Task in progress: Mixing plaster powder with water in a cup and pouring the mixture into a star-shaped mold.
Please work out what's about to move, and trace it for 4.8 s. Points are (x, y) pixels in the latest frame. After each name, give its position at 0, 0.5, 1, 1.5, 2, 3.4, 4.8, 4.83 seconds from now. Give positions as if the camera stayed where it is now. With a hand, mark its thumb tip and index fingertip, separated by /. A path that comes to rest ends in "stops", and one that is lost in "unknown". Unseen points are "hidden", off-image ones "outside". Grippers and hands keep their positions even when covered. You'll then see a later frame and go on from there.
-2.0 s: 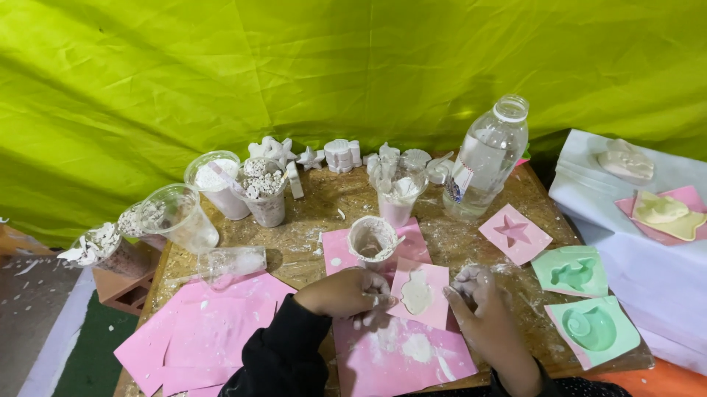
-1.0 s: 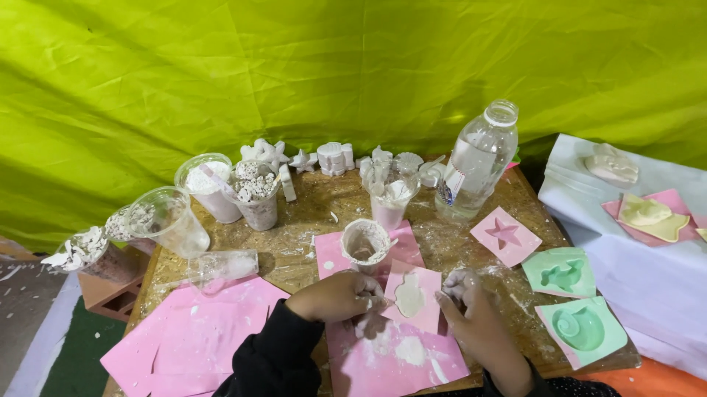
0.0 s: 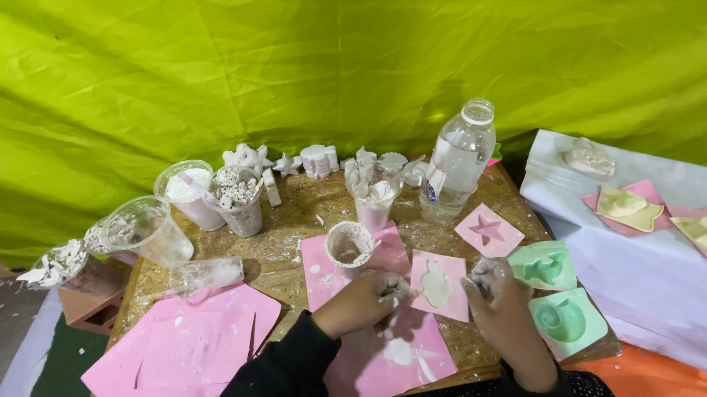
pink mold filled with plaster: (437, 286) (474, 280) (469, 266) (475, 280) stops
small pink foam sheet: (197, 351) (197, 351) (197, 351) (197, 351) (188, 350) (534, 309) (533, 337) (553, 307)
left hand: (404, 297)/(397, 310) (417, 310)/(419, 320) (265, 327)/(260, 310) (243, 380)/(228, 338) (234, 370)/(226, 363) (277, 216)/(281, 200) (365, 279)/(346, 226) (366, 278)/(346, 226)
right hand: (464, 281)/(475, 269) (502, 278)/(506, 268) (450, 293)/(447, 282) (423, 305)/(428, 291) (412, 312)/(407, 309) (546, 334)/(552, 324) (530, 324)/(538, 321) (547, 318)/(557, 316)

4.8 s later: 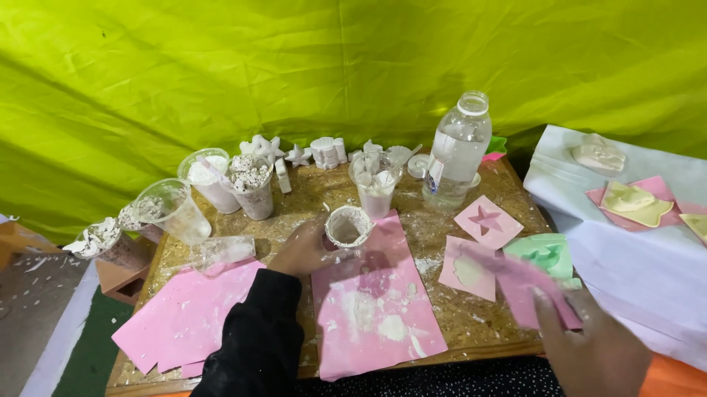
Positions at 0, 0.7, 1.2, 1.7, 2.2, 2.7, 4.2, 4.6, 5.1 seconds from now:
small pink foam sheet: (528, 287) (466, 383) (512, 316) (564, 285) (517, 302) (465, 333) (550, 279) (537, 286) (478, 323)
right hand: (526, 300)/(540, 301) outside/(488, 355) (523, 316)/(538, 300) (579, 301)/(604, 301) (512, 299)/(529, 279) (494, 347)/(492, 327) (565, 295)/(588, 291) (513, 328)/(523, 317) (500, 336)/(503, 328)

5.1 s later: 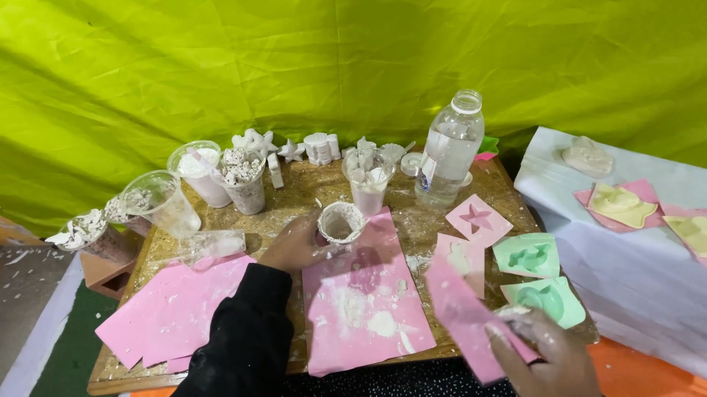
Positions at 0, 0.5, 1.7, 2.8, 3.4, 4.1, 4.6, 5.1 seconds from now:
small pink foam sheet: (470, 320) (491, 343) (521, 259) (526, 295) (472, 329) (502, 295) (498, 330) (510, 282)
right hand: (491, 333)/(493, 325) (502, 334)/(503, 329) (556, 286)/(574, 275) (541, 298)/(559, 295) (501, 338)/(507, 336) (522, 310)/(529, 321) (512, 325)/(518, 327) (517, 297)/(527, 315)

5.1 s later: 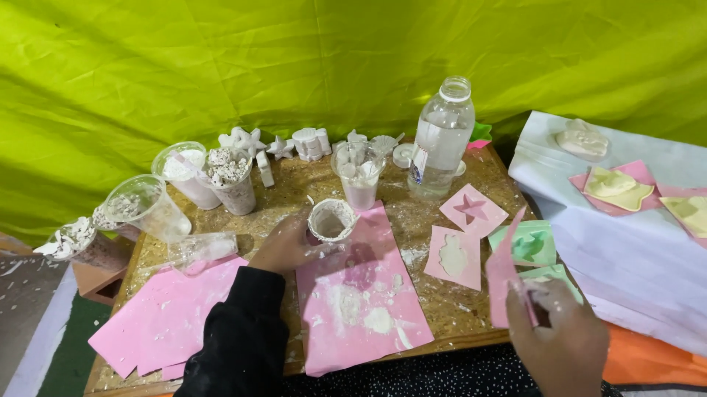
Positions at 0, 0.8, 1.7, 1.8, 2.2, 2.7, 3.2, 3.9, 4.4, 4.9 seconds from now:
small pink foam sheet: (505, 273) (511, 296) (460, 369) (486, 343) (492, 316) (519, 274) (460, 312) (487, 289) (442, 354) (486, 384)
right hand: (512, 289)/(523, 306) (523, 311)/(533, 319) (495, 373)/(498, 363) (512, 327)/(510, 319) (509, 303)/(513, 305) (531, 282)/(551, 286) (484, 325)/(480, 319) (499, 303)/(507, 320) (471, 364)/(476, 359) (505, 388)/(498, 369)

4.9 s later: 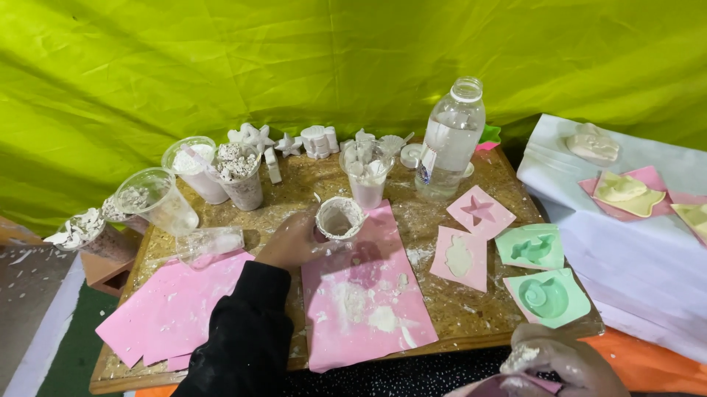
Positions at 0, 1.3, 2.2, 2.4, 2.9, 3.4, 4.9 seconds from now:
small pink foam sheet: (492, 387) (475, 391) (516, 292) (483, 366) (487, 336) (528, 271) (505, 306)
right hand: (511, 392)/(504, 372) (501, 380)/(495, 367) (534, 299)/(555, 298) (501, 354)/(508, 351) (527, 322)/(536, 321) (549, 287)/(567, 294) (518, 302)/(521, 300)

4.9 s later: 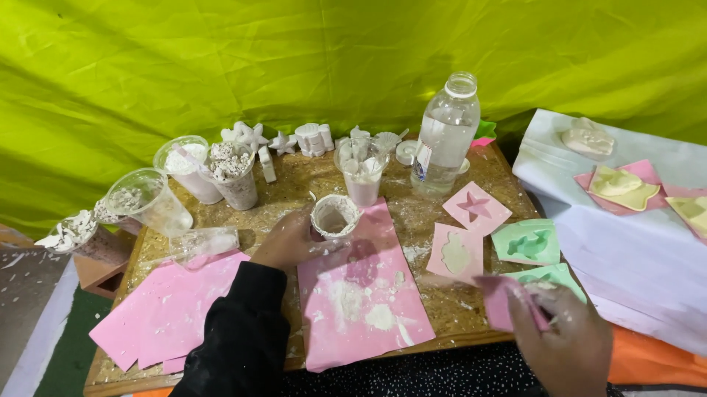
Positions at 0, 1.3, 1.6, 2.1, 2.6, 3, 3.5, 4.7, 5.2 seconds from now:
small pink foam sheet: (503, 300) (513, 275) (501, 296) (461, 328) (445, 368) (429, 361) (485, 301) (496, 274) (505, 270)
right hand: (515, 296)/(519, 294) (526, 285)/(542, 291) (516, 292)/(530, 299) (482, 338)/(481, 339) (471, 367)/(486, 362) (451, 361)/(459, 350) (501, 294)/(507, 291) (518, 274)/(528, 280) (520, 279)/(533, 281)

